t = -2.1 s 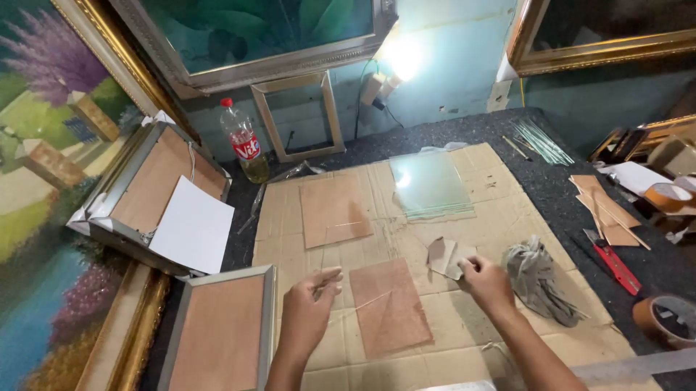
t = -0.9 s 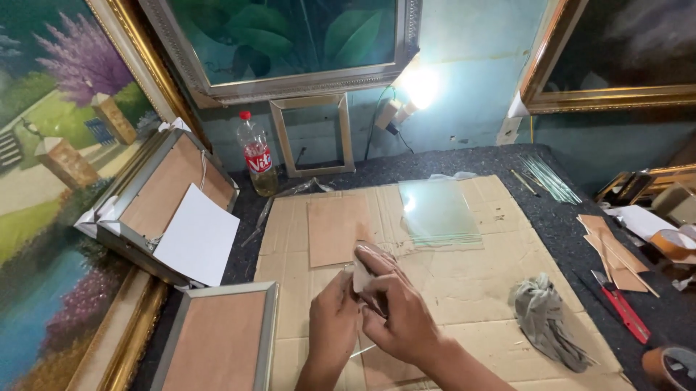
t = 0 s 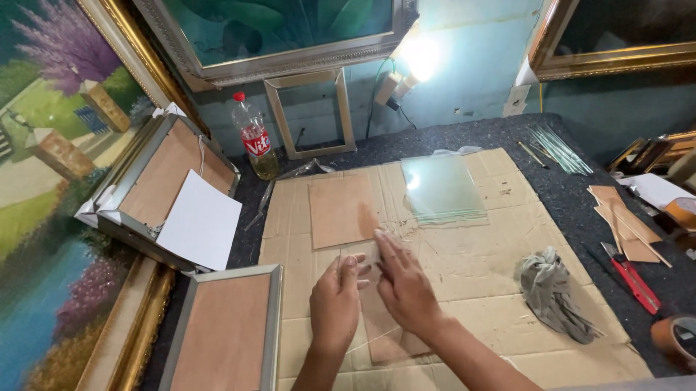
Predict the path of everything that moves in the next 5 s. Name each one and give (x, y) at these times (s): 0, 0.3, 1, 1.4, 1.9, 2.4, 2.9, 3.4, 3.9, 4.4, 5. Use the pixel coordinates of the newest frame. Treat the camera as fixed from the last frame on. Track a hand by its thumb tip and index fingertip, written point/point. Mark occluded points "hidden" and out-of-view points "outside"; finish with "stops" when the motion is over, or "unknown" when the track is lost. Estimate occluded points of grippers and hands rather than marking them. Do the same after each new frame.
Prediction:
folded piece of sandpaper: (376, 256) (380, 255) (431, 245) (342, 261) (397, 247) (440, 277) stops
clear glass pane: (375, 299) (372, 301) (378, 287) (365, 301) (376, 300) (373, 301) (368, 291) (369, 292) (348, 303) (355, 311) (360, 312)
clear glass pane: (442, 188) (442, 188) (442, 188) (442, 188) (442, 188) (442, 188) (442, 188) (448, 182) (437, 238) (395, 292) (381, 304)
left hand: (350, 258)/(367, 259) (343, 253)/(362, 257) (323, 265)/(329, 271) (348, 279)/(353, 274) (369, 265)/(365, 264) (343, 267)/(343, 265) (342, 262)/(340, 263) (342, 263)/(340, 263) (288, 270)/(311, 273) (295, 274)/(324, 279) (300, 265)/(336, 270)
right hand: (385, 274)/(377, 234) (386, 268)/(377, 232) (428, 251)/(431, 230) (354, 280)/(339, 247) (384, 269)/(371, 238) (473, 232)/(459, 229) (462, 221)/(455, 217) (465, 199)/(467, 201) (485, 226)/(483, 224) (441, 249)/(435, 251) (423, 268)/(416, 262)

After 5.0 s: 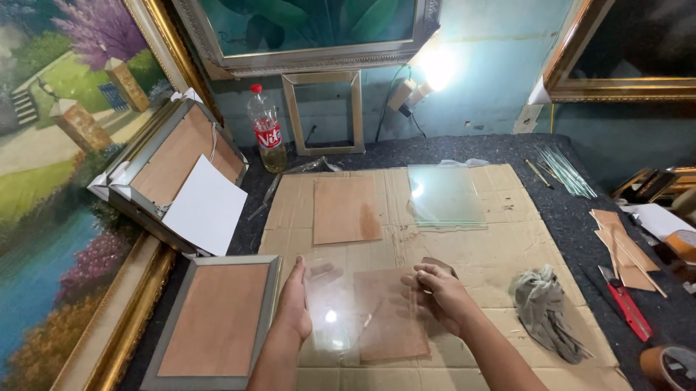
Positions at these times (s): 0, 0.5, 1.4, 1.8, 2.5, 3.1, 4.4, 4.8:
clear glass pane: (353, 310) (369, 303) (378, 300) (378, 302) (373, 292) (350, 285) (363, 264) (367, 260)
clear glass pane: (375, 304) (376, 303) (385, 300) (386, 301) (382, 293) (449, 237) (445, 198) (446, 196)
left hand: (300, 257)/(334, 266) (332, 263)/(331, 268) (331, 270)/(332, 275) (333, 271)/(333, 274) (319, 260)/(336, 273) (288, 264)/(306, 278) (319, 244)/(333, 262) (327, 239)/(340, 255)
right hand: (420, 273)/(413, 267) (422, 264)/(419, 278) (427, 264)/(428, 258) (430, 266)/(429, 259) (434, 263)/(424, 263) (501, 252)/(489, 248) (476, 220)/(464, 222) (494, 208)/(490, 214)

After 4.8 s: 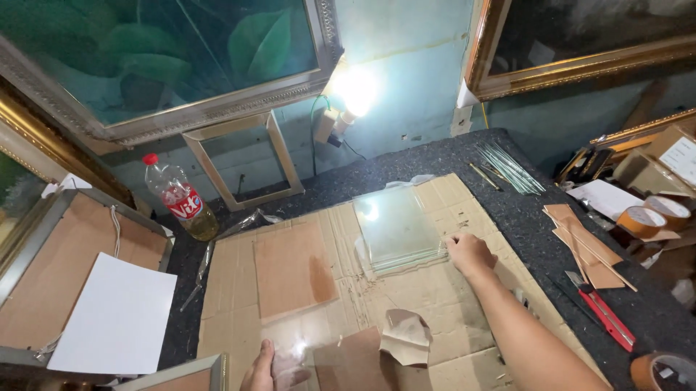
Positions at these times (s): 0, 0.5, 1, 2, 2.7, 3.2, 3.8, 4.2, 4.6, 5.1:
clear glass pane: (321, 348) (316, 351) (313, 351) (313, 351) (318, 347) outside outside outside outside outside
clear glass pane: hidden hidden (404, 224) (418, 214) (487, 200) (374, 346) outside outside outside outside
left hand: (265, 339)/(289, 349) (261, 345)/(284, 356) (259, 343)/(274, 359) (256, 349)/(283, 364) (259, 340)/(284, 355) (241, 383)/outside outside outside outside outside
right hand: (450, 241)/(447, 245) (445, 239)/(442, 245) (438, 233)/(443, 241) (470, 222)/(462, 222) (551, 213)/(539, 213) (435, 285)/(428, 295) (380, 323)/(396, 335) (381, 315)/(385, 330) (372, 358)/(358, 362) (379, 366)/(364, 338)

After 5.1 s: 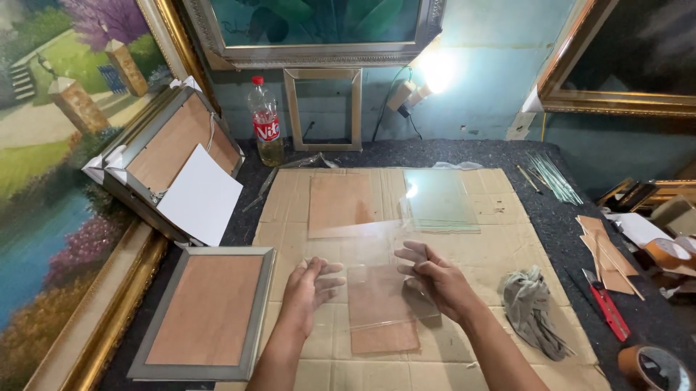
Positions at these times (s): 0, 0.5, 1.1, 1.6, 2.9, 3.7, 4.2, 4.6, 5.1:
folded piece of sandpaper: (420, 295) (420, 295) (420, 295) (420, 295) (420, 295) (420, 295) (420, 295) (420, 295) (422, 273)
clear glass pane: (364, 280) (370, 275) (369, 277) (370, 278) (371, 279) (329, 279) (340, 260) (351, 259) (358, 261)
clear glass pane: (375, 277) (379, 273) (378, 275) (379, 275) (379, 274) (434, 227) (442, 195) stops
left hand: (316, 258)/(325, 264) (315, 248)/(329, 260) (326, 252)/(327, 261) (323, 253)/(331, 262) (317, 260)/(331, 265) (268, 264)/(282, 260) (285, 264)/(299, 265) (297, 240)/(313, 244) (296, 234)/(318, 237)
right hand: (415, 266)/(406, 246) (416, 266)/(404, 242) (420, 262)/(408, 245) (418, 262)/(409, 238) (419, 253)/(418, 257) (483, 243)/(484, 236) (448, 211)/(456, 206) (475, 235)/(468, 232) (422, 277)/(427, 284)

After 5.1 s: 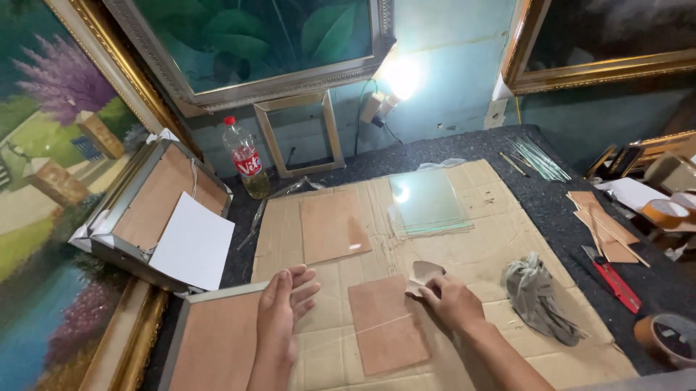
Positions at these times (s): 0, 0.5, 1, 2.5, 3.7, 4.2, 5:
folded piece of sandpaper: (425, 280) (430, 261) (355, 260) (381, 245) (359, 250) (373, 248) (374, 242)
clear glass pane: (348, 288) (344, 308) (383, 291) (369, 288) (361, 298) (367, 298) (368, 297)
left hand: (281, 273)/(304, 270) (328, 284)/(331, 290) (371, 261)/(378, 258) (356, 254)/(358, 251) (347, 264)/(340, 249) (358, 265)/(359, 261) (358, 263)/(357, 254)
right hand: (421, 289)/(428, 293) (429, 261)/(440, 269) (392, 277)/(379, 239) (383, 262)/(379, 235) (371, 269)/(352, 238) (386, 265)/(366, 239) (373, 270)/(365, 239)

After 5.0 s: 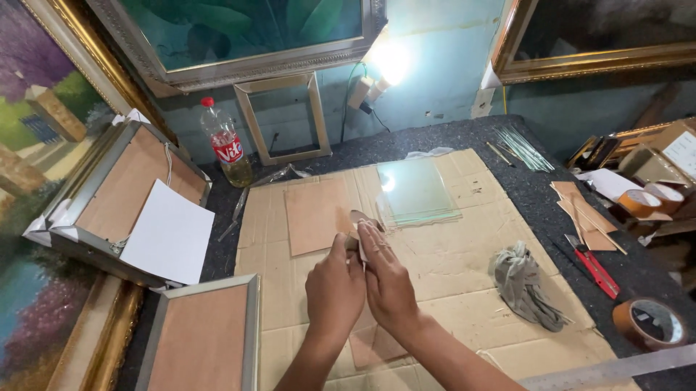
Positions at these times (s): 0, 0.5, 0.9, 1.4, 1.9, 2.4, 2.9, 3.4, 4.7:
folded piece of sandpaper: (364, 230) (366, 233) (378, 229) (368, 228) (371, 231) (372, 236) (368, 241) (385, 230) (395, 231)
clear glass pane: (364, 288) (363, 288) (373, 287) (370, 286) (370, 289) (370, 291) (370, 290) (380, 288) (381, 287)
left hand: (354, 253)/(353, 244) (354, 254)/(357, 255) (364, 253)/(363, 254) (361, 259)/(364, 250) (360, 255)/(362, 248) (357, 258)/(359, 250) (359, 262)/(362, 247) (370, 255)/(370, 250) (367, 255)/(367, 250)
right hand: (369, 260)/(361, 227) (370, 262)/(361, 231) (385, 256)/(377, 227) (374, 263)/(368, 229) (379, 266)/(366, 237) (387, 267)/(369, 235) (380, 263)/(361, 237) (399, 269)/(384, 234) (400, 257)/(397, 229)

